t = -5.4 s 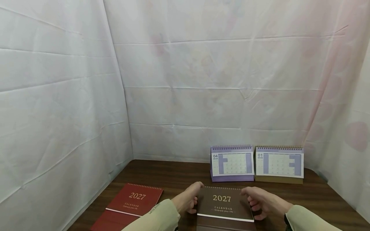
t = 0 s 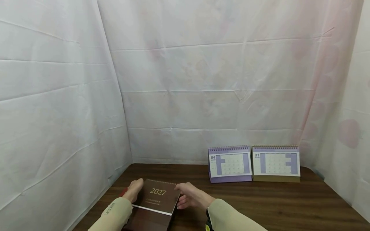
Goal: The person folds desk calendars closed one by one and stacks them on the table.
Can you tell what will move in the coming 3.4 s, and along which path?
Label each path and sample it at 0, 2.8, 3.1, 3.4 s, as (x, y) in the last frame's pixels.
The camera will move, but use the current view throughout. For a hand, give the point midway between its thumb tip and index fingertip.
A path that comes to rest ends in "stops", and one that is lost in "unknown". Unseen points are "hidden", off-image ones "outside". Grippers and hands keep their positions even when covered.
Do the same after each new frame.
brown 2027 desk calendar: (154, 202) (135, 207) (136, 207) (142, 210)
right hand: (176, 193) (155, 196) (157, 198) (169, 189)

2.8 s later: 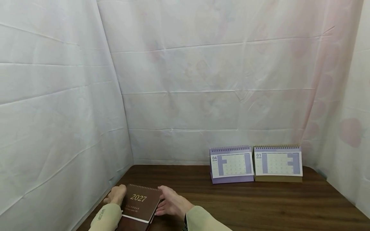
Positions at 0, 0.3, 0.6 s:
right hand: (157, 197) (159, 199) (171, 190)

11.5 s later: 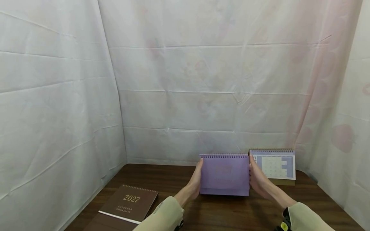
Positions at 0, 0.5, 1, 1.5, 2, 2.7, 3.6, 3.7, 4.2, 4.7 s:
purple desk calendar: hidden (225, 178) (225, 181) (226, 183) (227, 186) (227, 189) (229, 192) (229, 192) (229, 194) (228, 200)

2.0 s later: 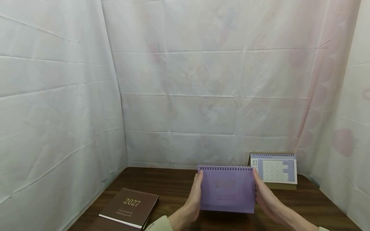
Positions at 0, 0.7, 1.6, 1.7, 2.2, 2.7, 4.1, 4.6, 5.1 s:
purple desk calendar: (227, 189) (228, 192) (230, 196) (229, 196) (229, 198) (229, 204) (226, 211) (226, 213) (226, 215)
left hand: (198, 173) (199, 175) (202, 173) (202, 173) (203, 175) (206, 186) (206, 199) (207, 202) (206, 203)
right hand: (253, 171) (254, 179) (253, 179) (253, 179) (251, 182) (245, 191) (241, 202) (241, 206) (240, 206)

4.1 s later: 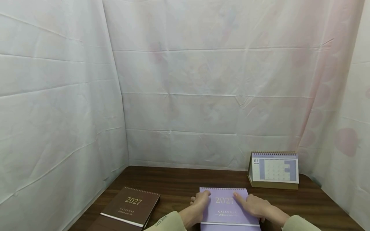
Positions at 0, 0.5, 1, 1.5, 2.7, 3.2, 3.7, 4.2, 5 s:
right hand: (242, 201) (242, 206) (241, 205) (241, 201) (231, 208) stops

